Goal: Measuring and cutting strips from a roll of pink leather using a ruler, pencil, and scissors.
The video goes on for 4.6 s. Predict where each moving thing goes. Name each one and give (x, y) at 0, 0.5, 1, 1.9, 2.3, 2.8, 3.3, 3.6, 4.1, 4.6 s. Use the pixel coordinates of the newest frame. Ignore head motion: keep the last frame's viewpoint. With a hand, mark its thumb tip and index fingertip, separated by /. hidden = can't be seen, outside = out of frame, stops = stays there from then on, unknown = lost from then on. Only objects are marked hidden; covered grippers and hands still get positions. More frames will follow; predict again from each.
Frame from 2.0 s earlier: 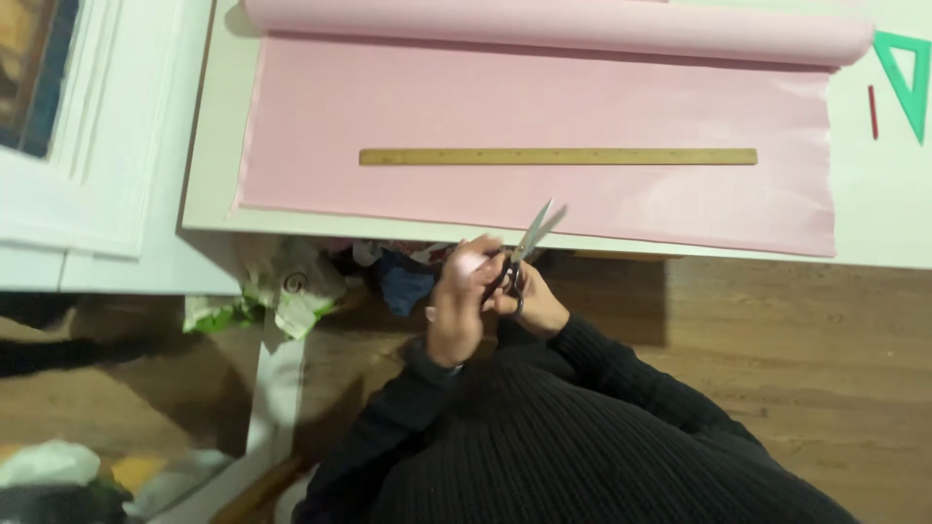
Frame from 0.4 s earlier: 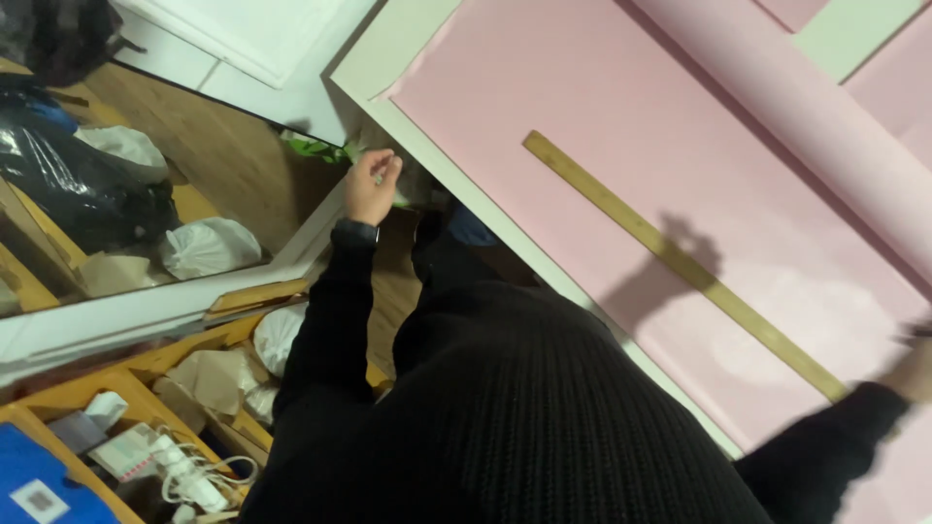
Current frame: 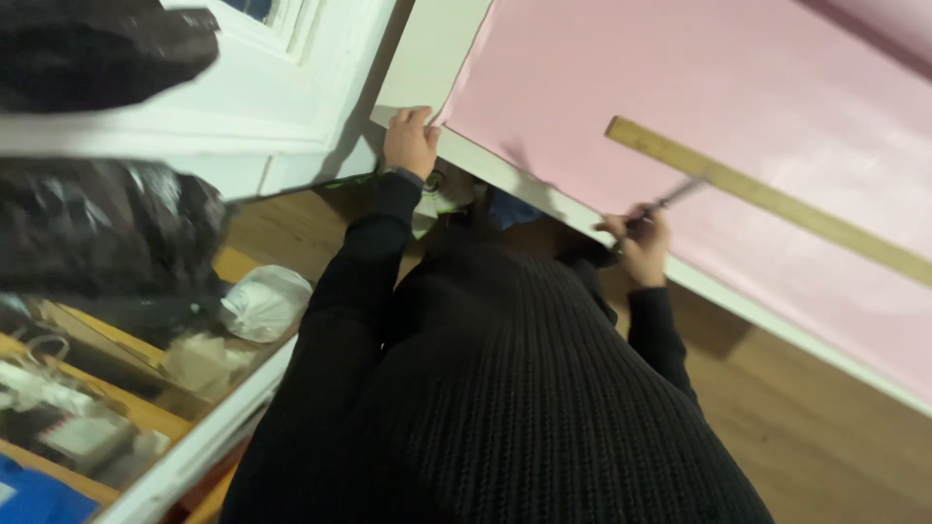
black-handled scissors: (655, 208) (447, 174) (435, 128) (440, 122) (440, 122) (440, 122) (441, 118) (448, 108) (448, 102) (454, 89)
left hand: (436, 129)/(428, 110) (435, 122)/(432, 125) (428, 115)/(425, 123) (428, 116)/(425, 125) (426, 115)/(423, 126) (426, 115)/(421, 126) (424, 117)/(421, 127) (422, 113)/(418, 124) stops
right hand: (614, 219)/(633, 217) (445, 178)/(432, 201) (421, 131)/(408, 155) (423, 125)/(415, 149) (422, 124)/(414, 149) (421, 121)/(414, 145) (422, 115)/(414, 138) (435, 109)/(427, 138) (432, 102)/(426, 133) (437, 84)/(434, 114)

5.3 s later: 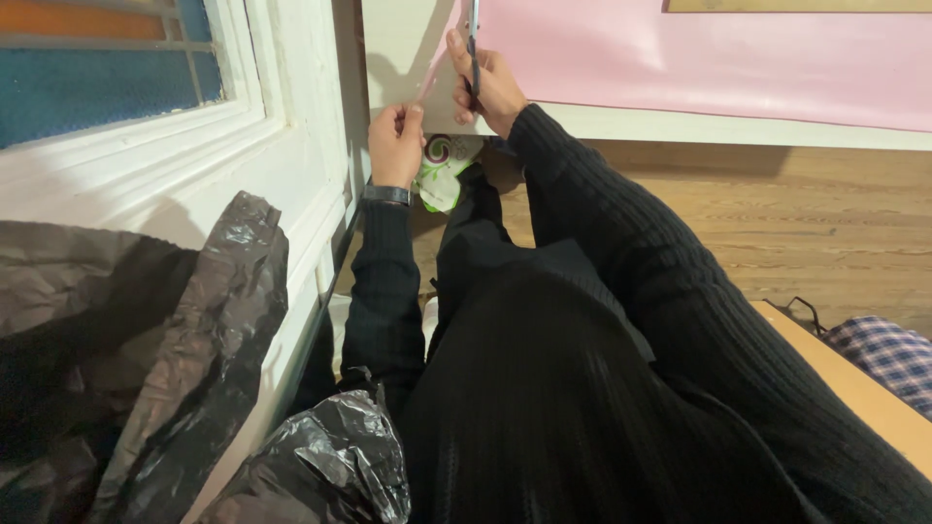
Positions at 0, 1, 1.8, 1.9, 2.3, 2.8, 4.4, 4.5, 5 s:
black-handled scissors: (473, 32) outside outside outside outside outside hidden outside (603, 201)
thin pink leather strip: (438, 55) (428, 39) (427, 15) (427, 12) outside outside outside outside outside
left hand: (417, 105)/(420, 117) (405, 105)/(409, 118) (399, 107)/(404, 119) (399, 108)/(404, 120) (396, 112)/(399, 119) (395, 110)/(399, 121) (386, 116)/(392, 125) (384, 113)/(390, 122) (498, 95)/(459, 53)
right hand: (454, 35)/(458, 75) outside outside outside outside outside unknown

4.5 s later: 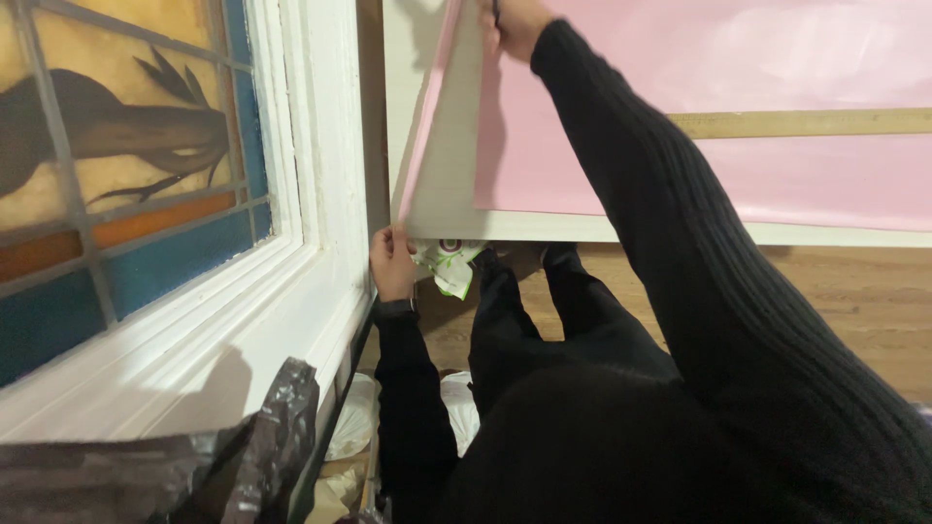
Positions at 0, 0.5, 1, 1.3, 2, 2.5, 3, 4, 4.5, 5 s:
black-handled scissors: (495, 10) (596, 305) (758, 322) (876, 382) outside outside outside outside outside outside
left hand: (398, 225)/(404, 231) (495, 215)/(461, 183) (569, 254)/(542, 202) (571, 256)/(551, 215) (834, 238)/(851, 201) outside outside outside outside outside
right hand: (478, 5)/(488, 27) (589, 342)/(597, 324) (726, 351)/(736, 346) (843, 396)/(841, 384) outside outside outside outside outside outside

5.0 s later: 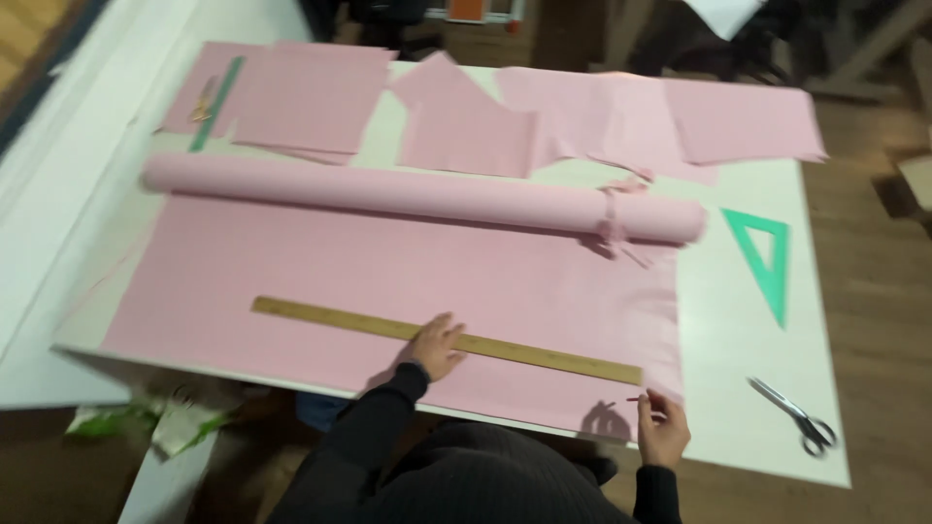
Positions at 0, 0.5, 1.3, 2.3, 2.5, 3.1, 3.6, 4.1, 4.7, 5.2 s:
long wooden ruler: (441, 338) (441, 338) (441, 338) (402, 332) (366, 359) (345, 370) (330, 386) (211, 366) (121, 335) (131, 341)
red pencil: (645, 402) (566, 458) outside (276, 315) (219, 321) (205, 347) (198, 350) (4, 360) (55, 320) (77, 313)
left hand: (464, 348)/(461, 318) (393, 349)/(380, 321) (294, 456)/(297, 416) (77, 453)/(79, 437) (68, 428)/(73, 412) (97, 334)/(82, 308) (85, 332)/(73, 305) (39, 361)/(38, 330) (12, 414)/(18, 417) (35, 402)/(42, 407)
right hand: (646, 395)/(654, 390) (577, 449)/(588, 450) outside (314, 334)/(310, 317) (263, 345)/(256, 331) (248, 373)/(246, 342) (244, 381)/(237, 362) (93, 348)/(102, 342) (104, 312)/(118, 309) (129, 316)/(126, 302)

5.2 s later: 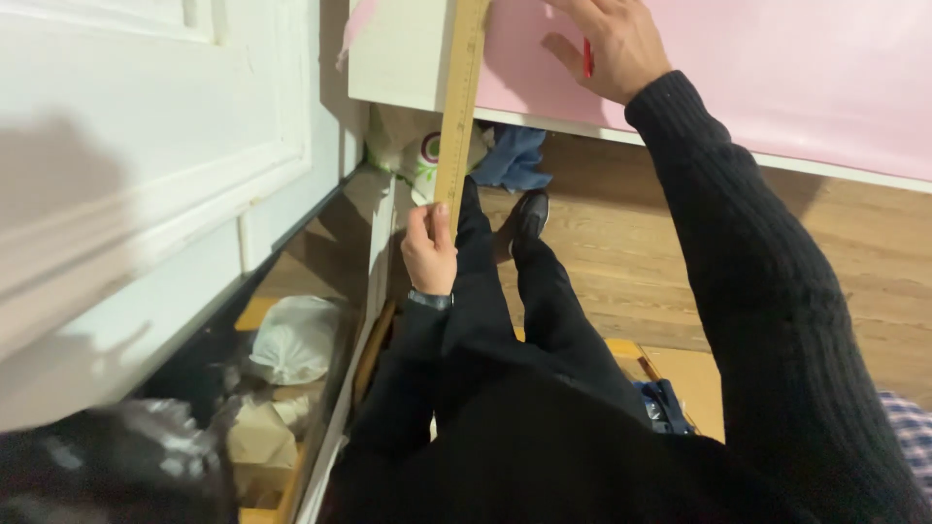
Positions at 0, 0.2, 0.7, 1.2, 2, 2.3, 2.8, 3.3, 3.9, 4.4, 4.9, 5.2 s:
long wooden ruler: (463, 80) (451, 90) (453, 117) (447, 121) (464, 49) (464, 27) (467, 39) (463, 43) (470, 81) (640, 151) (541, 179) (533, 179)
red pencil: (587, 51) (569, 49) (575, 88) (573, 95) hidden hidden hidden hidden outside (663, 216) (552, 222) (550, 217)
left hand: (442, 209)/(439, 211) (441, 189)/(438, 193) (443, 181)/(436, 172) (441, 183)/(433, 171) (447, 182)/(438, 171) (444, 180)/(433, 173) (444, 181)/(433, 173) (443, 182)/(431, 172) (461, 190)/(451, 183) (646, 185)/(631, 173) (584, 94)/(591, 26) (568, 82)/(559, 52)
right hand: (555, 39)/(556, 6) (533, 80)/(539, 41) (539, 91)/(544, 56) (542, 88)/(544, 50) outside outside outside outside (614, 17)/(593, 18) (653, 177)/(639, 167) (544, 198)/(528, 202) (542, 189)/(527, 191)

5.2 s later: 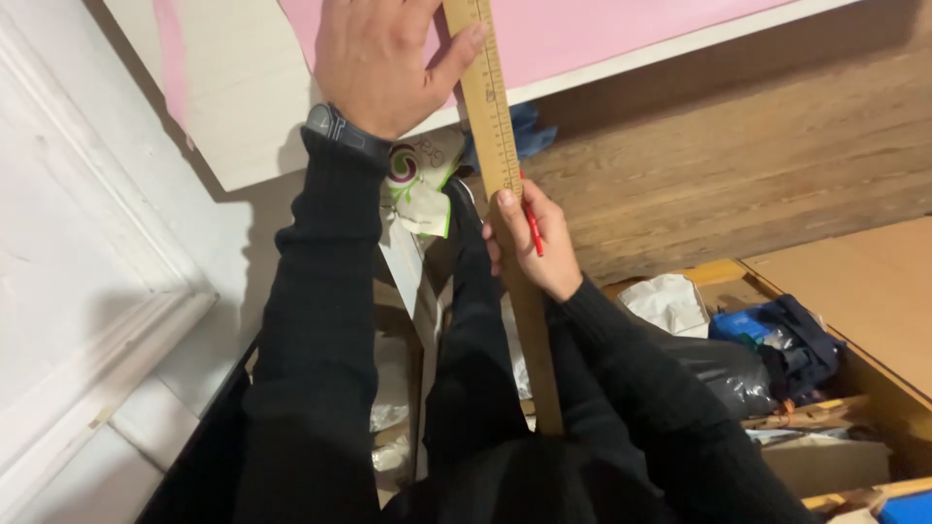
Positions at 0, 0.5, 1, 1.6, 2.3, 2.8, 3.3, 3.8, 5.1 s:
long wooden ruler: (501, 172) (502, 164) (499, 155) (485, 109) (474, 59) (473, 59) (476, 81) (506, 175) (671, 128)
red pencil: (532, 221) (538, 221) (541, 226) outside outside outside outside (564, 295) (691, 270)
left hand: (467, 42)/(437, 7) (468, 40)/(438, 8) (488, 30)/outside (487, 55)/outside (490, 40)/outside (492, 35)/outside (484, 46)/outside (492, 52)/outside outside
right hand: (504, 193)/(491, 198) (508, 189)/(495, 202) (510, 192)/(497, 206) outside outside outside outside (540, 275)/(521, 268) (664, 239)/(644, 251)

